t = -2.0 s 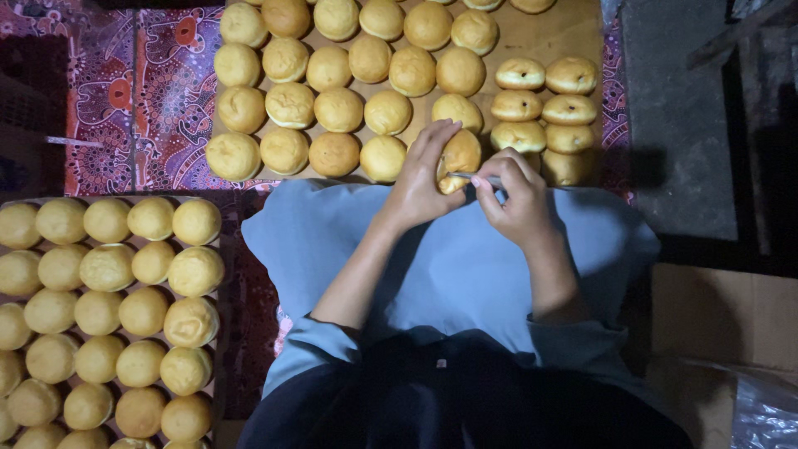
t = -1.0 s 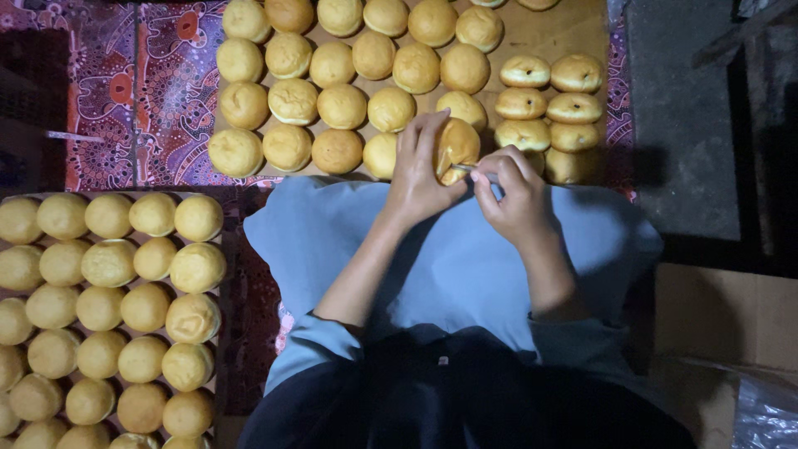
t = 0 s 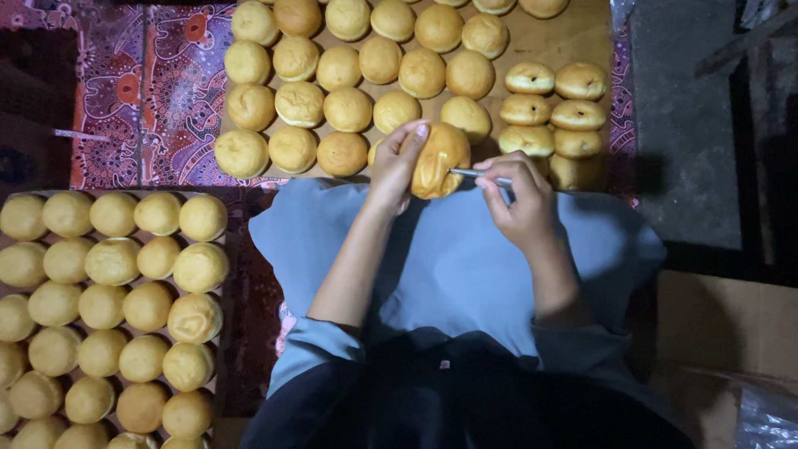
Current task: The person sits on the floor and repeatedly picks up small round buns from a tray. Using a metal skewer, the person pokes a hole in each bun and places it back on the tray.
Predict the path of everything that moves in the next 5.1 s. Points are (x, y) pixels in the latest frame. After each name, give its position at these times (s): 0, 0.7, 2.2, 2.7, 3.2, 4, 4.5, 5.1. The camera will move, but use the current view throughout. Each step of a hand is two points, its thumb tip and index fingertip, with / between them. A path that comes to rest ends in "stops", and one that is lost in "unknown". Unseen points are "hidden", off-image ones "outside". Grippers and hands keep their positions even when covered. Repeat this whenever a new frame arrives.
metal skewer: (481, 176) (463, 183) (481, 190) (498, 194) (468, 188) (489, 178) (492, 186) (495, 191)
golden-brown creased bun: (439, 160) (430, 158) (435, 166) (421, 167) (435, 160) (447, 166) (456, 171) (459, 182)
left hand: (423, 127)/(431, 123) (418, 130)/(423, 124) (420, 127)/(436, 126) (407, 123)/(428, 126) (410, 124)/(425, 121) (425, 134)/(438, 127) (429, 138)/(446, 136) (444, 146)/(456, 146)
right hand: (482, 178)/(491, 175) (448, 178)/(458, 172) (488, 192)/(495, 188) (517, 191)/(521, 185) (459, 186)/(468, 180) (474, 172)/(483, 165) (497, 170)/(499, 178) (495, 165)/(493, 180)

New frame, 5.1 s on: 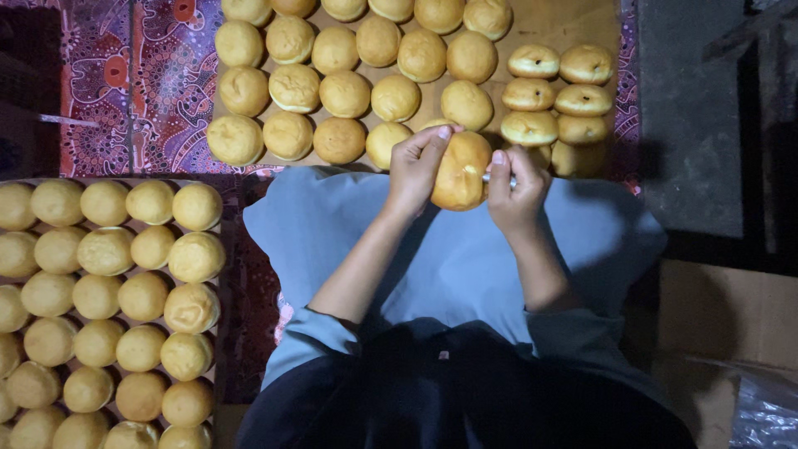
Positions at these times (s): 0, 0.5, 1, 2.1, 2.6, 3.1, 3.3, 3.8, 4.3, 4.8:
metal skewer: (499, 180) (498, 183) (502, 180) (551, 182) (656, 159) (643, 152) (634, 146) (623, 142) (615, 148) (616, 141)
golden-brown creased bun: (461, 170) (466, 171) (464, 157) (553, 109) (638, 128) outside outside outside stops
left hand: (446, 132)/(459, 132) (453, 139)/(465, 141) (442, 138)/(452, 136) (537, 197)/(530, 105) (560, 198)/(584, 110) (578, 17)/outside (580, 21)/outside (553, 47)/(579, 16) (576, 12)/outside outside
right hand: (499, 153)/(498, 168) (502, 153)/(496, 167) (496, 155)/(495, 170) (550, 168)/(550, 174) (717, 152)/(693, 169) (692, 146)/(670, 160) (680, 142)/(661, 157) (669, 140)/(652, 155) (656, 142)/(644, 152) (660, 139)/(636, 150)

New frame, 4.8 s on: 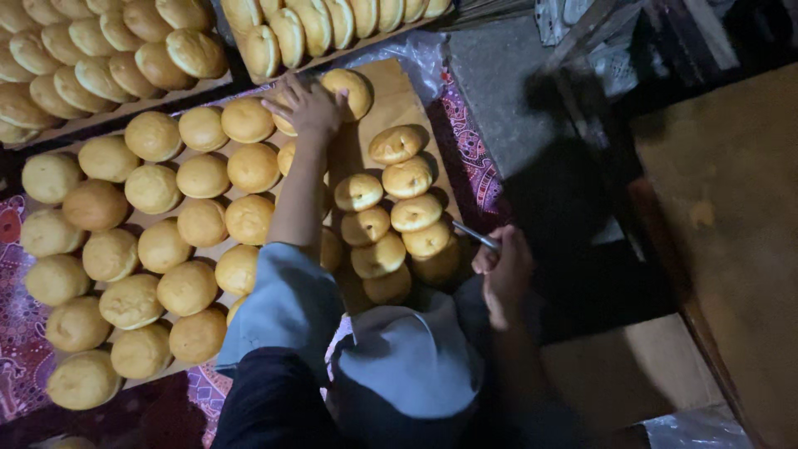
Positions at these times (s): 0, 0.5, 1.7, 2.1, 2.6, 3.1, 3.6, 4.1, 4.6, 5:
metal skewer: (476, 236) (445, 221) (401, 430) (397, 415) (402, 391) (413, 387) (417, 386) (414, 371) (391, 415) outside
golden round bun: (345, 95) (332, 187) outside outside outside outside (355, 431) (361, 413) outside outside
left hand: (344, 88)/(311, 75) (315, 176)/(310, 154) (356, 406)/(342, 358) (355, 388)/(358, 349) (348, 376)/(353, 346) (359, 364)/(363, 332) (367, 355)/(371, 328) (361, 346)/(366, 320) (392, 420)/(355, 359) outside/(342, 402)
right hand: (512, 226)/(497, 239) (469, 224)/(460, 222) (380, 401)/(390, 408) (373, 398)/(392, 411) (376, 373)/(385, 383) (394, 357)/(401, 366) (397, 359)/(403, 366) (391, 347)/(398, 356) (389, 405)/(398, 407) outside

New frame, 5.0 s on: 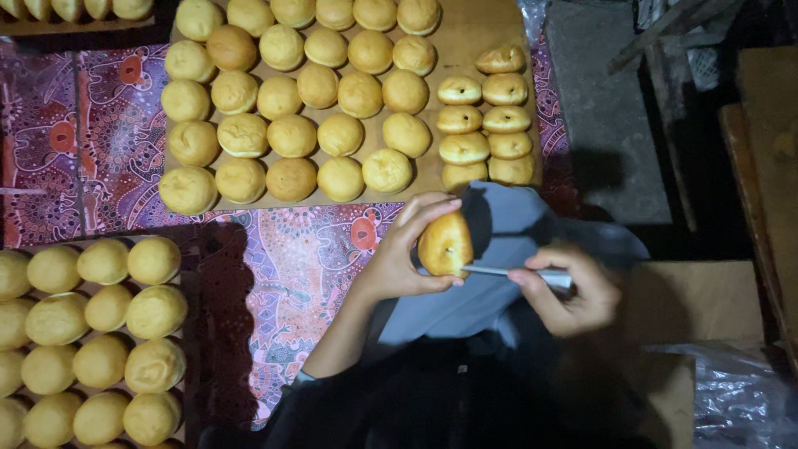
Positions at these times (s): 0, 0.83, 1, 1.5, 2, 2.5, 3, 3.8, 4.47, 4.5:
metal skewer: (517, 273) (438, 274) (421, 274) (403, 314) (454, 236) (426, 261) (412, 216) (418, 251) (423, 283) (424, 284)
golden round bun: (445, 243) (401, 252) (372, 274) (326, 326) (434, 86) (469, 67) (450, 76) stops
pale yellow round bun: (387, 171) (387, 171) (387, 171) (387, 171) (387, 171) (387, 171) (396, 184) (328, 188) (362, 268) (363, 269)
left hand: (460, 286)/(458, 206) (427, 289)/(414, 217) (408, 302)/(384, 229) (375, 342)/(341, 264) (432, 116)/(427, 63) (463, 88)/(474, 53) (390, 209)/(384, 164) (322, 181)/(318, 139) (348, 252)/(352, 228) (349, 253)/(353, 229)
right hand: (518, 269)/(535, 261) (433, 276)/(425, 264) (422, 289)/(422, 278) (400, 329)/(398, 323) (461, 224)/(469, 228) (434, 254)/(443, 255) (424, 230)/(430, 228) (437, 224)/(435, 223) (441, 280)/(440, 285) (443, 279)/(441, 286)

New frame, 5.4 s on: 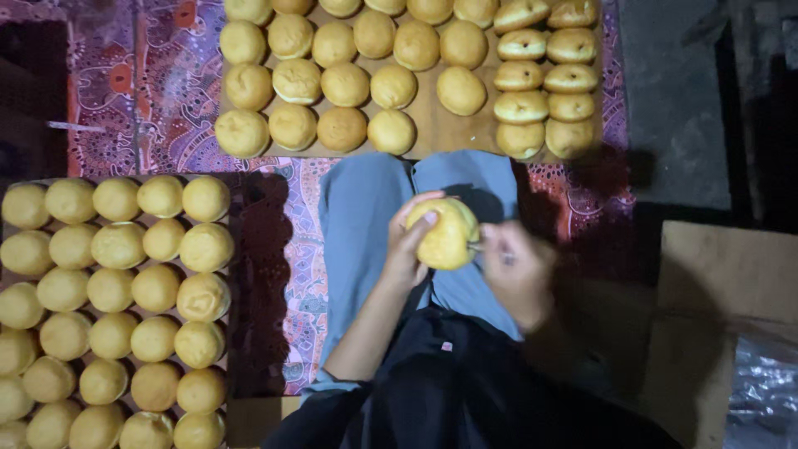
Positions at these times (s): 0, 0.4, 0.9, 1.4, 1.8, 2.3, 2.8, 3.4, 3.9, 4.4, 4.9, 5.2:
metal skewer: (491, 251) (502, 287) (497, 293) (492, 299) (482, 282) (605, 227) (630, 251) (507, 235) (483, 250) (500, 253) (510, 257) (532, 298)
pale yellow round bun: (443, 233) (424, 250) (432, 263) (421, 260) (434, 254) (469, 170) (468, 137) stops
smooth yellow round bun: (461, 90) (461, 90) (461, 90) (461, 90) (461, 90) (461, 90) (461, 94) (447, 172) (423, 223) (439, 237) (455, 254) (438, 270)
left hand: (432, 215)/(439, 197) (399, 219)/(432, 208) (419, 240)/(436, 216) (395, 231)/(426, 214) (408, 227)/(424, 205) (466, 200)/(485, 145) (463, 109)/(449, 92) (426, 166)/(421, 153) (423, 224)/(412, 193) (439, 224)/(438, 198) (482, 289)/(467, 220) (467, 304)/(454, 233)
right hand: (491, 231)/(495, 239) (503, 294)/(523, 284) (451, 285)/(464, 277) (498, 293)/(513, 295) (457, 271)/(471, 271) (621, 217)/(621, 221) (645, 249)/(639, 254) (540, 222)/(519, 222) (492, 233)/(493, 241) (502, 227)/(505, 240) (508, 247)/(524, 250) (528, 316)/(548, 306)

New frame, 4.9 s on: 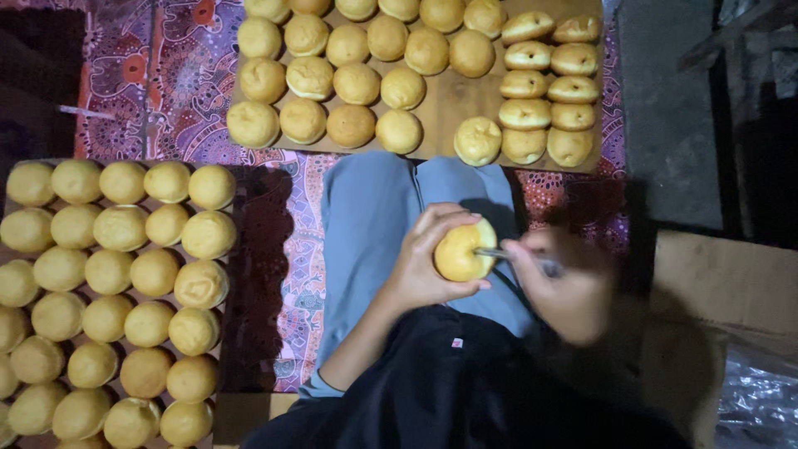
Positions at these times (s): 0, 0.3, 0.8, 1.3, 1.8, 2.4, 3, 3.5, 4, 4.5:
metal skewer: (514, 257) (536, 293) (494, 293) (537, 293) (511, 281) (486, 268) (582, 253) (539, 242) (521, 235) (581, 262)
smooth yellow round bun: (465, 249) (451, 262) (456, 272) (451, 258) (456, 249) (461, 253) (452, 207) (483, 198) (491, 214) (456, 125)
left hand: (485, 287)/(474, 220) (471, 300)/(463, 230) (473, 309)/(472, 242) (473, 301)/(462, 225) (472, 286)/(464, 222) (476, 288)/(466, 221) (456, 243)/(458, 184) (469, 233)/(494, 180) (477, 245)/(495, 189) (451, 144)/(461, 107)
right hand: (512, 247)/(528, 250) (531, 311)/(552, 300) (494, 309)/(503, 295) (536, 296)/(549, 291) (468, 272)/(473, 259) (484, 254)/(488, 255) (606, 248)/(614, 246) (537, 251)/(553, 242) (522, 243)/(525, 232) (592, 266)/(598, 266)

